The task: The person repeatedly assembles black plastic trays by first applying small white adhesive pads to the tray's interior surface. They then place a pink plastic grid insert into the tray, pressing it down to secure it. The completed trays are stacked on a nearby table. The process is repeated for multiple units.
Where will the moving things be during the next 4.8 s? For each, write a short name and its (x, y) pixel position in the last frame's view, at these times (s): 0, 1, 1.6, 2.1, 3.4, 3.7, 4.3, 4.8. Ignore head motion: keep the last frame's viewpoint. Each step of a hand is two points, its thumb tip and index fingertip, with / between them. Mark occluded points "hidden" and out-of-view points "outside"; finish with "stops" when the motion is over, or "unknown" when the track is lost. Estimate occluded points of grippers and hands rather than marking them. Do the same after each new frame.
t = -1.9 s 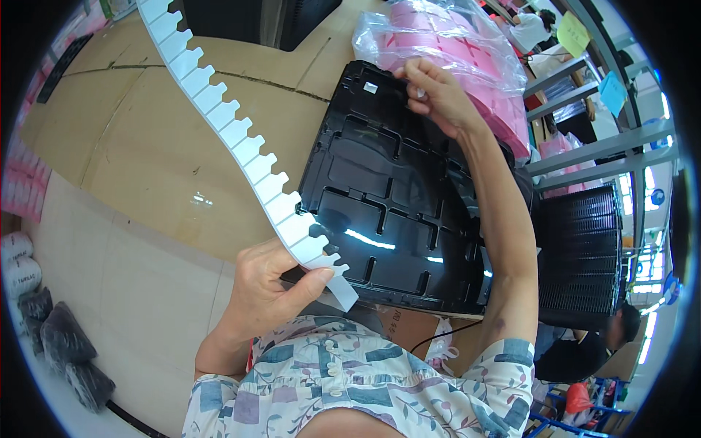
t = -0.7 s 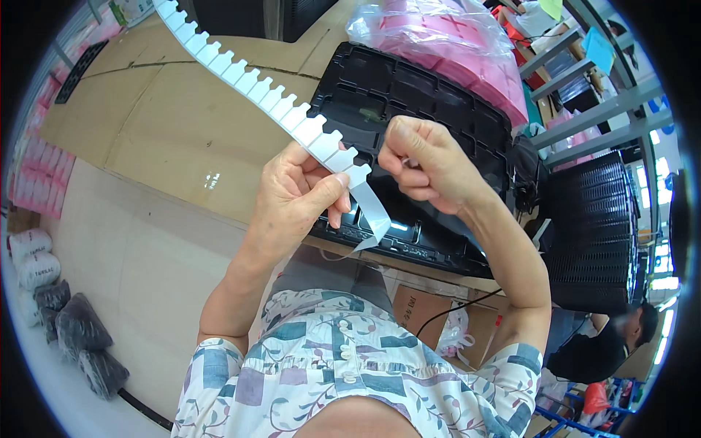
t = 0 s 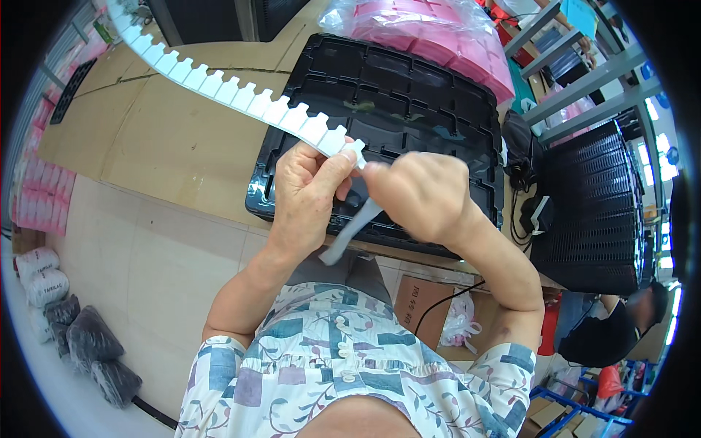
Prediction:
white strip of adhesive pads: (235, 99) (310, 90) (313, 97) (320, 94) (355, 98) (346, 108) (372, 156) (367, 162)
small white adhesive pad: (365, 168) (468, 104) (468, 105) (469, 104) hidden hidden hidden hidden
small white adhesive pad: hidden hidden hidden hidden (398, 189) (401, 196) (479, 223) (454, 219)
left hand: (348, 149)/(355, 150) (361, 221)/(364, 213) (362, 223)/(362, 214) (361, 226)/(360, 215) (421, 193)/(415, 176) (421, 193)/(419, 183) (405, 256)/(400, 260) (392, 241)/(395, 245)
right hand: (380, 184)/(385, 179) (471, 101)/(473, 101) (470, 100)/(477, 100) (473, 96)/(478, 97) (459, 176)/(445, 184) (428, 199)/(432, 189) (495, 215)/(498, 216) (474, 214)/(481, 211)

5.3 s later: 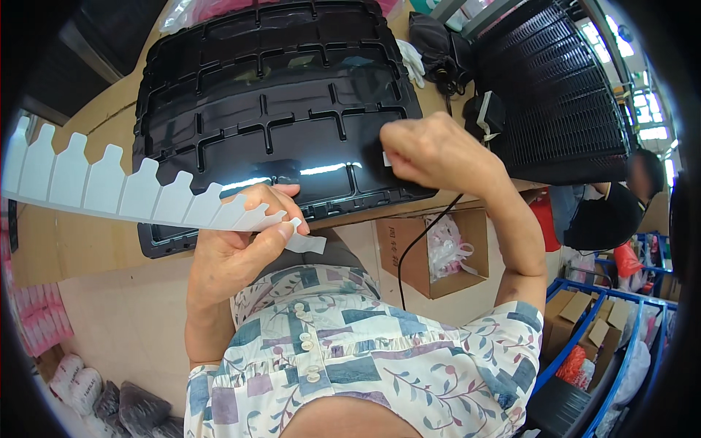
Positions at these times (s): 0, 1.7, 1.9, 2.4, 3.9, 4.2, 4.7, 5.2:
white strip of adhesive pads: (151, 197) (16, 204) stops
left hand: (286, 227)/(285, 233) (83, 243)/(67, 223) (171, 23)/(172, 8) (254, 5)/outside outside outside outside outside
right hand: (394, 149)/(403, 146) (488, 225)/(482, 223) (506, 101)/(495, 112) (493, 161)/(490, 149) outside outside outside unknown

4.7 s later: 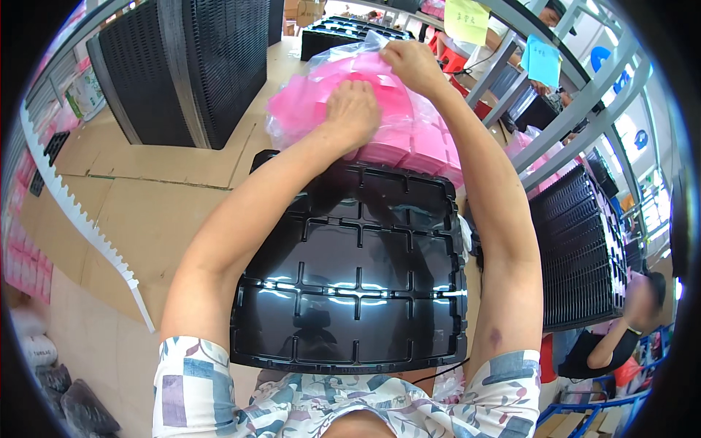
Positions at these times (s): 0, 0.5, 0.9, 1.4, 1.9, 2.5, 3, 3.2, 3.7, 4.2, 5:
pink foam grid insert: hidden (354, 63) (363, 80) (335, 160) (359, 230) (361, 212) (361, 212) (361, 212) (364, 208) (363, 196) (357, 193)
clear plastic bag of pink inserts: (345, 90) (354, 99) (353, 99) (355, 83) (353, 93) (346, 97) (352, 100) (350, 103) (360, 119) stops
left hand: (380, 111)/(366, 97) (379, 127)/(369, 93) (382, 117)/(368, 91) (364, 114)/(361, 104) (358, 99)/(357, 98) (358, 107)/(365, 95) (351, 84)/(352, 77) (342, 91)/(344, 80) (284, 222)/(271, 176) (298, 261)/(310, 199) (302, 243)/(297, 238)
right hand: (379, 56)/(384, 60) (404, 20)/(403, 24) (431, 46)/(432, 49) (395, 207)/(396, 203) (400, 248)/(405, 234) (347, 50)/(349, 51) (365, 71)/(372, 75) (363, 77)/(372, 78) (453, 229)/(465, 219) (426, 269)/(436, 219) (401, 216)/(400, 197)

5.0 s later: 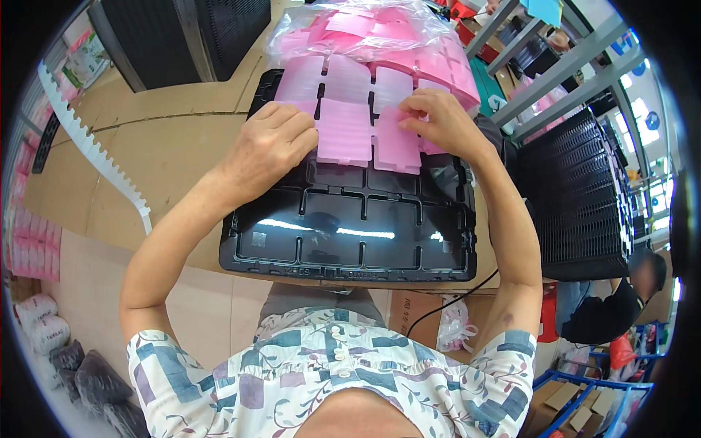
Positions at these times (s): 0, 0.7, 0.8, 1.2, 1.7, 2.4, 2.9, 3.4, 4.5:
pink foam grid insert: (361, 115) (362, 153) (361, 155) (364, 158) (361, 134) (361, 173) (356, 164) (360, 175) (362, 165)
left hand: (306, 147)/(301, 140) (306, 212)/(314, 207) (298, 218)/(313, 206) (255, 203)/(263, 195) (261, 152)/(260, 145) (306, 299)/(293, 257) (279, 255)/(319, 245) (290, 228)/(303, 233) (252, 209)/(250, 167)
right hand: (405, 128)/(403, 111) (431, 223)/(431, 218) (439, 223)/(440, 218) (439, 243)/(459, 204) (450, 203)/(452, 173) (474, 194)/(466, 176) (468, 174)/(461, 157) (471, 213)/(476, 188) (460, 230)/(466, 224)

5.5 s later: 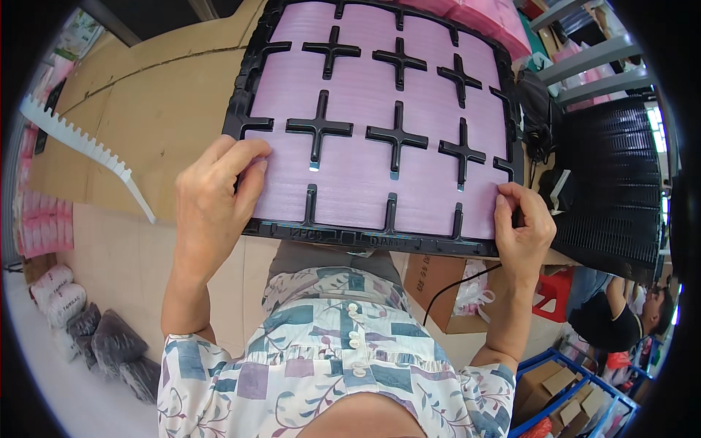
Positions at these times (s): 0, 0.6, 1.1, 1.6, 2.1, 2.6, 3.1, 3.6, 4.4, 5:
black plastic tray: (372, 109) (372, 109) (372, 109) (372, 109) (372, 109) (372, 109) (372, 109) (372, 109) (372, 109) (421, 122)
pink foam grid insert: (372, 105) (385, 110) (389, 116) (386, 105) (386, 105) (386, 105) (386, 105) (386, 105) (386, 105) (435, 124)
left hand: (259, 163)/(261, 155) (246, 165)/(249, 152) (245, 164)/(247, 153) (259, 204)/(261, 168) (323, 205)/(318, 130) (301, 51)/(304, 23) (295, 26)/(296, 14) (302, 16)/(299, 11) (229, 162)/(220, 120) (161, 193)/(182, 112)
right hand: (505, 198)/(507, 190) (504, 203)/(505, 196) (501, 204)/(502, 198) (471, 243)/(488, 211) (473, 193)/(489, 151) (490, 84)/(496, 69) (483, 87)/(492, 61) (485, 64)/(483, 48) (449, 252)/(468, 220) (499, 307)/(522, 302)

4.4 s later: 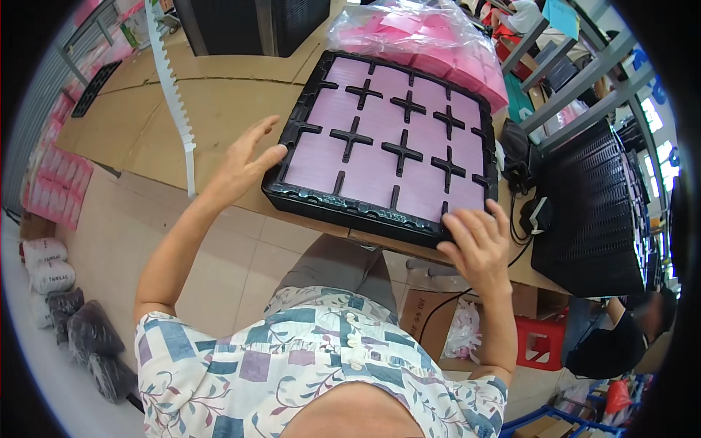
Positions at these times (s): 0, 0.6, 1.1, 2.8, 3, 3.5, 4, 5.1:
white strip of adhesive pads: (171, 93) (171, 93) (171, 93) (171, 93) (171, 93) (199, 134) (198, 150) (223, 147)
black plastic tray: (392, 137) (423, 140) (629, 186) hidden hidden hidden hidden hidden
pink foam grid insert: (392, 131) (426, 136) (632, 183) hidden hidden hidden hidden hidden
small white adhesive pad: hidden hidden hidden hidden hidden (269, 188) (282, 198) (315, 173)
left hand: (284, 153)/(281, 126) (261, 130)/(274, 101) (613, 160)/(611, 152) (148, 132)/(133, 128) (157, 133)/(161, 127) (251, 184)/(255, 177) (270, 190)/(272, 190) (271, 211)/(285, 197)
right hand: (440, 245)/(454, 216) (481, 256)/(495, 238) (629, 274)/(645, 263) (594, 221)/(602, 204) (422, 218)/(419, 203) (279, 184)/(282, 166) (294, 199)/(293, 191) (321, 165)/(332, 165)

